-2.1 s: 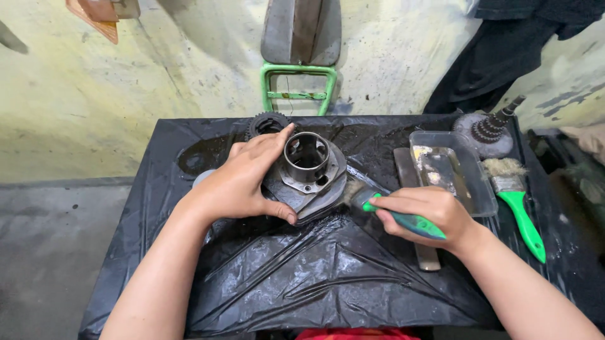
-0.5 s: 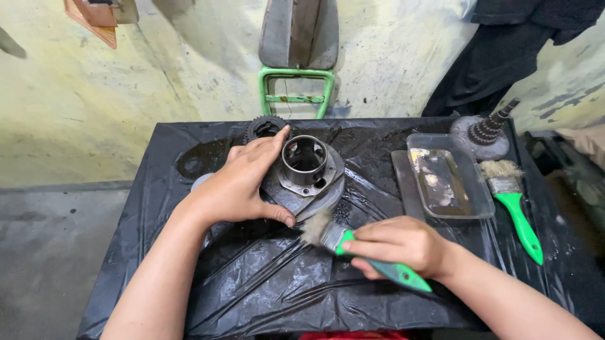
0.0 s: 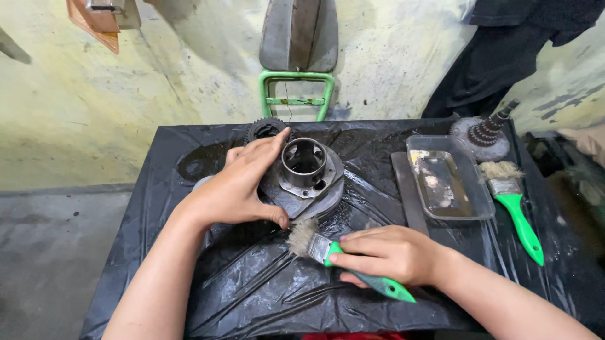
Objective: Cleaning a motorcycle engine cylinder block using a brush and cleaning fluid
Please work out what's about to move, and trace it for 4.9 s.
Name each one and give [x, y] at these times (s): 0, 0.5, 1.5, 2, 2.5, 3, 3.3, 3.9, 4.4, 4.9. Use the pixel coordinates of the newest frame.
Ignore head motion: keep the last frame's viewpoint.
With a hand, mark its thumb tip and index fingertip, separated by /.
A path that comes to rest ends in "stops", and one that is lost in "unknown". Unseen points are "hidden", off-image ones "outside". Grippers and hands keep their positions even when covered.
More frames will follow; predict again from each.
grey metal engine cylinder block: [304, 183] [305, 183] [292, 185] [294, 185] [303, 191] [309, 192] [308, 192] [306, 189] stops
paintbrush with green and dark grey handle: [348, 263] [354, 258] [369, 246] [386, 230] [385, 232] [393, 238] [396, 242] [394, 240] [388, 238] [397, 220]
left hand: [288, 230]/[286, 131] [307, 181]/[301, 174] [272, 167]/[278, 159] [277, 169]/[278, 164] [314, 192]/[302, 186] [322, 189]/[309, 179] [324, 187]/[302, 184] [303, 197]/[289, 169] [287, 180]/[285, 176] [297, 185]/[282, 183]
right hand: [342, 274]/[333, 258] [347, 270]/[339, 253] [364, 253]/[353, 240] [383, 234]/[370, 222] [382, 240]/[371, 225] [388, 245]/[377, 234] [393, 247]/[380, 236] [388, 240]/[377, 232] [380, 240]/[372, 230] [388, 221]/[378, 209]

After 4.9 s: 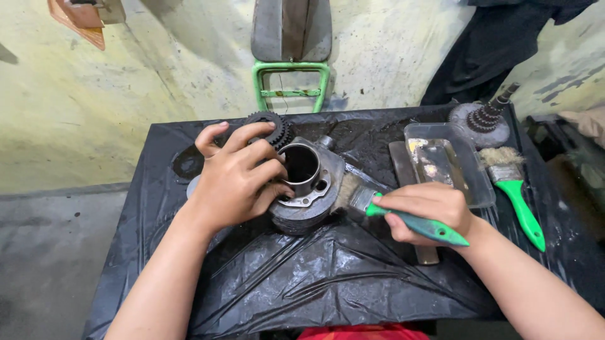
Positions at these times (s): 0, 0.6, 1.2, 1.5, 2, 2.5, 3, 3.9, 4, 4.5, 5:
paintbrush with green and dark grey handle: [395, 212] [374, 244] [393, 212] [376, 242] [381, 242] [372, 253] [385, 234] [354, 264] [365, 254] [370, 252] [388, 219]
left hand: [293, 180]/[278, 179] [310, 182]/[291, 182] [309, 183]/[296, 179] [309, 185]/[299, 179] [306, 182]/[300, 180] [306, 181]/[299, 179] [305, 181]/[299, 180] [306, 181]/[299, 179] [306, 181]/[299, 179] [306, 187]/[299, 178] [305, 181]/[299, 179]
right hand: [387, 214]/[376, 202] [368, 250]/[356, 233] [385, 215]/[375, 201] [371, 247]/[355, 233] [373, 246]/[363, 234] [366, 256]/[355, 243] [376, 238]/[366, 225] [350, 271]/[339, 257] [359, 259]/[346, 246] [362, 258]/[351, 238] [378, 223]/[370, 212]

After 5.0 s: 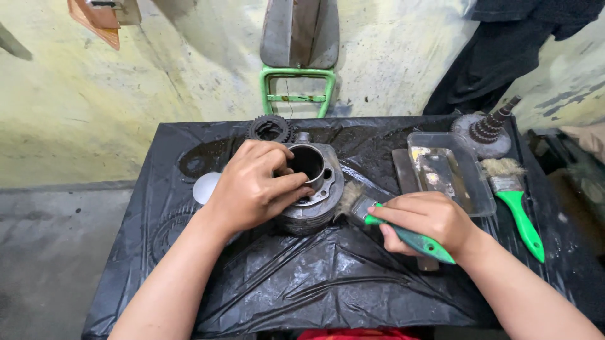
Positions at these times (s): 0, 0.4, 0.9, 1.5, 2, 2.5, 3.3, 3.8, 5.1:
paintbrush with green and dark grey handle: [392, 224] [380, 243] [377, 242] [378, 241] [367, 249] [375, 247] [383, 232] [384, 234] [394, 200]
right hand: [382, 227]/[374, 216] [371, 247]/[362, 236] [369, 245]/[358, 233] [368, 244]/[358, 232] [357, 253]/[349, 239] [366, 252]/[356, 243] [373, 231]/[364, 224] [375, 231]/[366, 223] [387, 202]/[377, 189]

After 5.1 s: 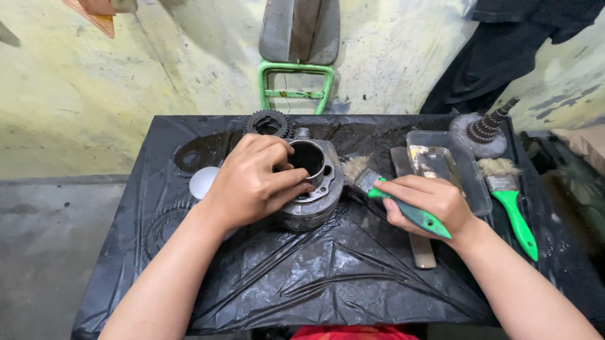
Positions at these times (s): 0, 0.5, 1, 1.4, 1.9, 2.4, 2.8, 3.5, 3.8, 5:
paintbrush with green and dark grey handle: [393, 197] [394, 214] [394, 210] [391, 201] [391, 197] [388, 190] [391, 199] [364, 248] [392, 204] [366, 240]
left hand: [313, 185]/[306, 175] [309, 184]/[303, 175] [294, 187]/[281, 122] [286, 181]/[278, 104] [287, 179]/[279, 105] [283, 176]/[284, 111] [283, 176]/[285, 112] [284, 177]/[288, 116] stops
right hand: [387, 199]/[377, 186] [386, 216]/[375, 205] [386, 209]/[375, 199] [382, 202]/[373, 189] [380, 198]/[375, 184] [381, 195]/[373, 177] [382, 198]/[374, 184] [362, 256]/[351, 238] [384, 207]/[373, 195] [359, 246]/[349, 229]

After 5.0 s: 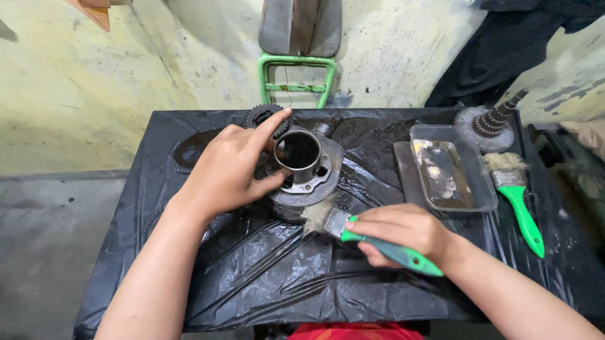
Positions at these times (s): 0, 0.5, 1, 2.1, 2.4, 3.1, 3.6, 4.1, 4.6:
paintbrush with green and dark grey handle: [368, 238] [388, 218] [384, 224] [384, 201] [372, 225] [382, 204] [384, 207] [387, 203] [390, 205]
left hand: [282, 172]/[287, 111] [283, 171]/[288, 111] [282, 172]/[287, 111] [283, 171]/[288, 111] [282, 171]/[287, 111] [283, 173]/[288, 112] [283, 172]/[288, 111] [284, 171]/[287, 112] [295, 183]/[282, 108]
right hand: [360, 244]/[350, 227] [382, 221]/[368, 207] [381, 228]/[366, 213] [375, 210]/[364, 191] [365, 233]/[351, 215] [370, 208]/[361, 195] [375, 213]/[367, 200] [378, 210]/[370, 196] [381, 210]/[372, 196]

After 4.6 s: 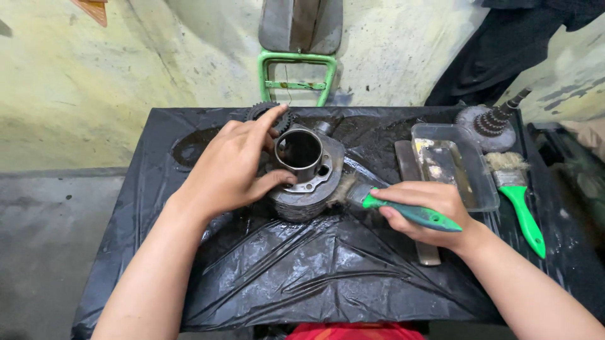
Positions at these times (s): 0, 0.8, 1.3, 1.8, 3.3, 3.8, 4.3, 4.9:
paintbrush with green and dark grey handle: [391, 205] [387, 227] [399, 213] [398, 215] [389, 223] [396, 212] [399, 205] [386, 222]
left hand: [296, 182]/[283, 106] [325, 170]/[291, 121] [311, 184]/[278, 110] [298, 177]/[306, 129] [316, 170]/[297, 164] stops
right hand: [383, 210]/[373, 196] [381, 226]/[370, 216] [389, 213]/[379, 203] [391, 218]/[379, 208] [383, 233]/[373, 213] [387, 217]/[380, 199] [392, 209]/[384, 193] [380, 231]/[369, 211]

